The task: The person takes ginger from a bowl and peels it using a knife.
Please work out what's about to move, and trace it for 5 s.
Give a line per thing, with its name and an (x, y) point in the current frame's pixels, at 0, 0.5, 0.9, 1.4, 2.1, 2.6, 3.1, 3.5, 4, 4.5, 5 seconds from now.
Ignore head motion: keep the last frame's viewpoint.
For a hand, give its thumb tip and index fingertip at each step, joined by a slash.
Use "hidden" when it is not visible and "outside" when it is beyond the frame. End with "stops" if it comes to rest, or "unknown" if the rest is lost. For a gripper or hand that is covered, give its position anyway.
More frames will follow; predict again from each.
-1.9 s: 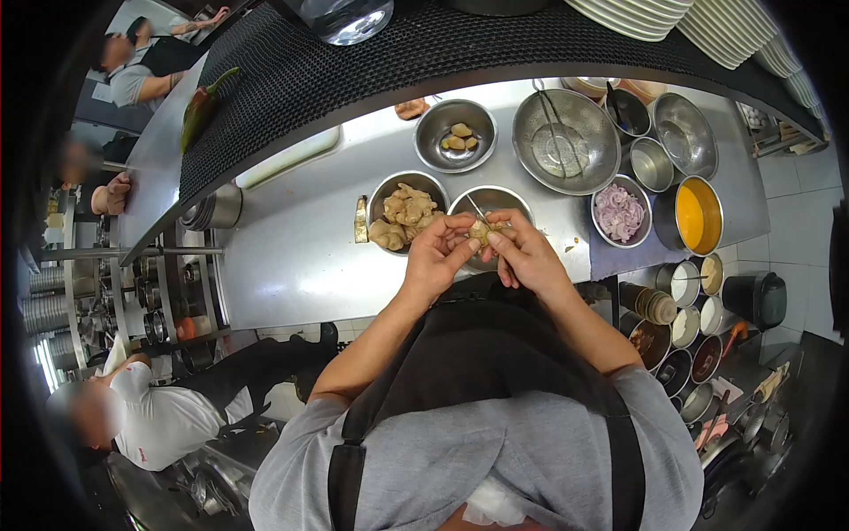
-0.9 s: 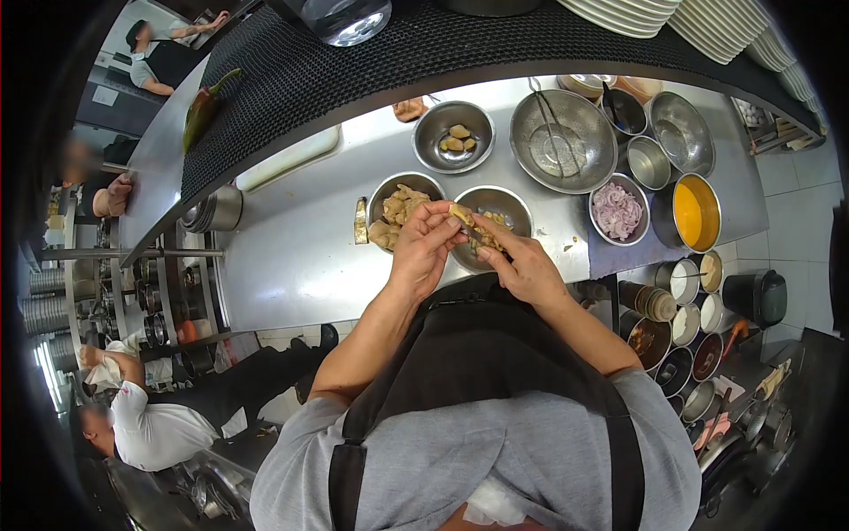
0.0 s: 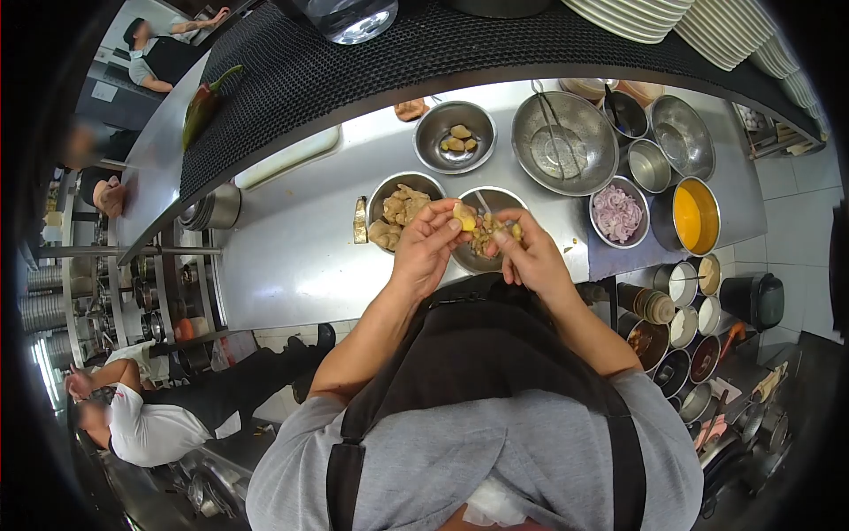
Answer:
small paring knife: (486, 208) (476, 231) (476, 229) (480, 216) (476, 236) (475, 234) (476, 227) (478, 232) (477, 223) (487, 223) (473, 232)
small ginger piece: (464, 218) (468, 215) (468, 217) (477, 232) (461, 215) (464, 218) (466, 228) (465, 230) (470, 236) (446, 213) (461, 215)
left hand: (456, 221)/(460, 202) (461, 225)/(464, 206) (464, 228)/(465, 210) (470, 236)/(475, 218) (455, 223)/(456, 200) (462, 231)/(460, 208) (459, 230)/(467, 210) (455, 231)/(463, 217) (460, 240)/(468, 224) (440, 214)/(450, 201) (451, 218)/(458, 203)
right hand: (499, 232)/(493, 221) (491, 254)/(483, 216) (490, 252)/(482, 218) (495, 238)/(487, 227) (489, 256)/(479, 220) (487, 254)/(482, 217) (486, 251)/(483, 234) (487, 255)/(477, 222) (491, 243)/(481, 229) (500, 248)/(492, 218) (485, 252)/(479, 215)

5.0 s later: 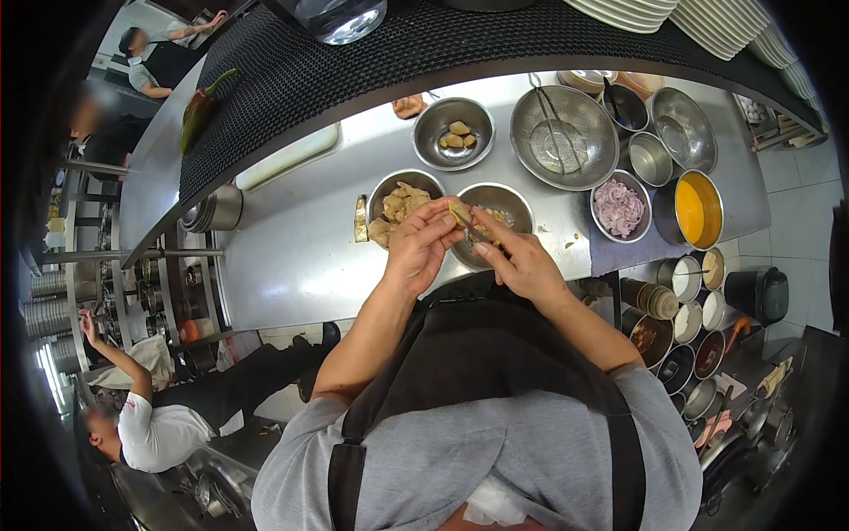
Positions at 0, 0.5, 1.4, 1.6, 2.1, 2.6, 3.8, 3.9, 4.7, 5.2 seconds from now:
small ginger piece: (459, 211) (462, 210) (465, 210) (465, 211) (466, 222) (469, 232) (462, 214) (462, 214) stops
left hand: (448, 215)/(455, 200) (453, 213)/(457, 200) (459, 218)/(461, 197) (461, 220)/(465, 203) (469, 233)/(469, 213) (463, 238)/(470, 221) (459, 225)/(458, 205) (459, 226)/(458, 204) (448, 220)/(452, 195) (450, 220)/(457, 198)
right hand: (483, 248)/(477, 211) (486, 249)/(479, 211) (487, 246)/(480, 208) (486, 245)/(479, 206) (483, 242)/(477, 215) (481, 238)/(478, 228) (486, 250)/(478, 213) stops

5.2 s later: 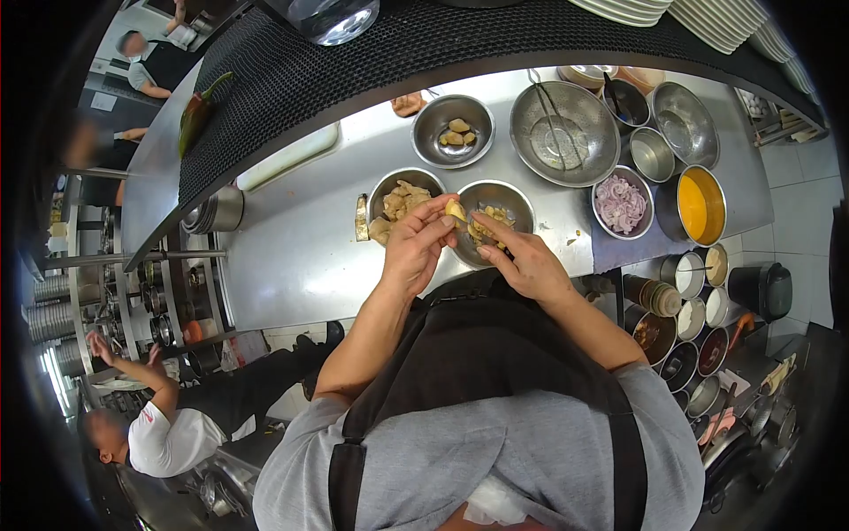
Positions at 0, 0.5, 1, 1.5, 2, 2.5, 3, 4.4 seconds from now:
small paring knife: (474, 230) (472, 230) (475, 234) (479, 233) (477, 225) (485, 214) (477, 230) (493, 219)
small ginger piece: (455, 210) (465, 228) (471, 239) (460, 233) (471, 238) (435, 175) (446, 150) (446, 150)
left hand: (449, 219)/(456, 197) (460, 231)/(471, 210) (467, 241)/(477, 223) (454, 234)/(464, 213) (469, 243)/(472, 229) (435, 191)/(432, 169) (468, 229)/(473, 235) (459, 140)/(455, 130)
right hand: (484, 251)/(478, 214) (486, 248)/(476, 209) (488, 251)/(475, 221) (489, 253)/(479, 220) (488, 244)/(482, 228) (500, 236)/(494, 220) (491, 243)/(486, 231) (504, 241)/(503, 217)

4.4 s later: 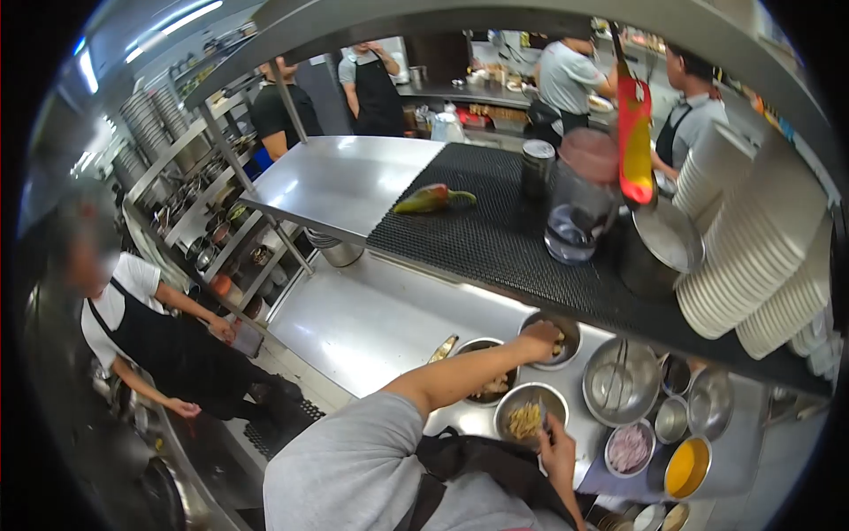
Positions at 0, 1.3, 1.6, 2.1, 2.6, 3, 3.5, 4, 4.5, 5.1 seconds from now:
small paring knife: (543, 416) (548, 412) (556, 396) (553, 406) (556, 401) (561, 397) (563, 403) (563, 430) (550, 431) (539, 437)
small ginger piece: hidden (534, 332) (533, 347) (539, 370) (541, 387) (537, 398) (519, 363) (536, 349) stops
left hand: (552, 348)/(554, 339) (539, 338)/(535, 328) (535, 355)/(539, 338) (544, 381)/(551, 365) (547, 401)/(558, 383) (545, 412)/(554, 393) (532, 376)/(537, 358) (478, 339)/(481, 324) (445, 356)/(446, 344) (474, 354)/(480, 345)
right hand: (540, 433)/(549, 417) (545, 430)/(551, 417) (555, 416)/(560, 402) (551, 418)/(558, 399) (554, 422)/(561, 399) (556, 419)/(562, 401) (560, 422)/(565, 407) (557, 430)/(567, 417) (545, 442)/(556, 428) (528, 445)/(543, 434)

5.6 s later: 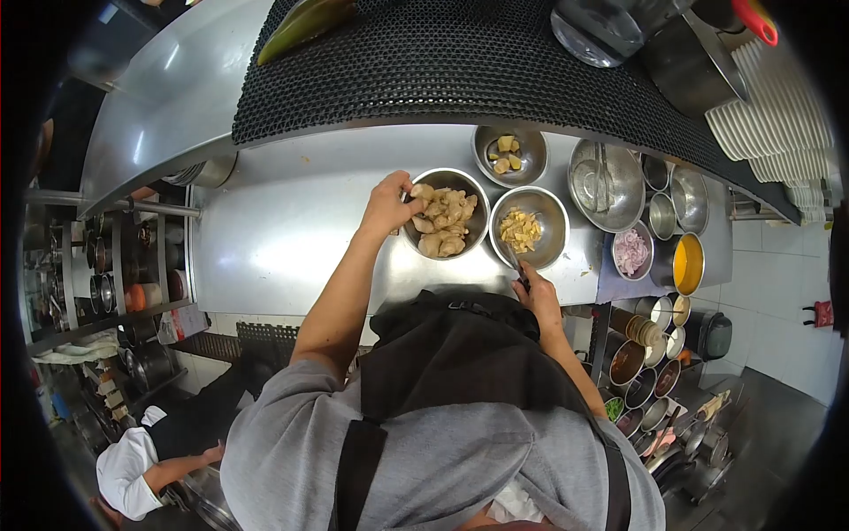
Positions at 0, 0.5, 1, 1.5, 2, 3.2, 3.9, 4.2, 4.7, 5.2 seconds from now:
small paring knife: (516, 263) (519, 280) (535, 280) (524, 253) (535, 254) (548, 244) (538, 253) (535, 256) (532, 265) (540, 257)
knobby ginger piece: (422, 192) (427, 187) (423, 196) (505, 230) (529, 242) (541, 257) (531, 260) (515, 242) (530, 250) (530, 259)
left hand: (421, 211)/(410, 196) (428, 191)/(424, 177) (420, 199)/(420, 185) (503, 237)/(502, 219) (527, 255)/(526, 230) (532, 275)/(535, 250) (532, 273)/(541, 252) (519, 246)/(519, 236) (523, 246)/(528, 237) (531, 259)/(535, 243)
right hand: (513, 283)/(521, 261) (520, 296)/(524, 280) (533, 293)/(540, 278) (527, 279)/(535, 248) (539, 284)/(551, 244) (551, 270)/(547, 253) (531, 271)/(538, 252) (536, 272)/(543, 250) (534, 285)/(540, 255) (542, 280)/(545, 263)

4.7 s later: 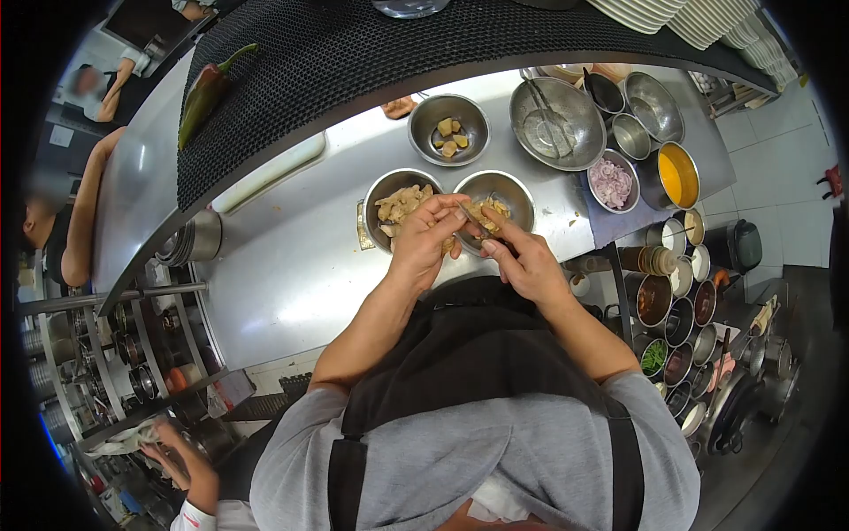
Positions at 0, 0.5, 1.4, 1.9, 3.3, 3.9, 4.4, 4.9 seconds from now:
small paring knife: (479, 226) (480, 215) (490, 199) (474, 225) (510, 235) (482, 206) (464, 227) (469, 222)
knobby ginger piece: (472, 212) (471, 220) (465, 207) (468, 213) (434, 223) (431, 206) (457, 204) (460, 209)
left hand: (461, 211)/(467, 201) (470, 219)/(471, 204) (460, 210)/(467, 190) (454, 217)/(458, 202) (433, 233)/(437, 210) (429, 212)/(431, 193) (448, 215)/(453, 190) (454, 216)/(456, 198)
right hand: (487, 245)/(486, 214) (489, 236)/(490, 219) (507, 231)/(503, 206) (487, 247)/(484, 208) (496, 204)/(492, 193) (492, 230)/(487, 205) (483, 248)/(480, 209) (483, 241)/(478, 207)

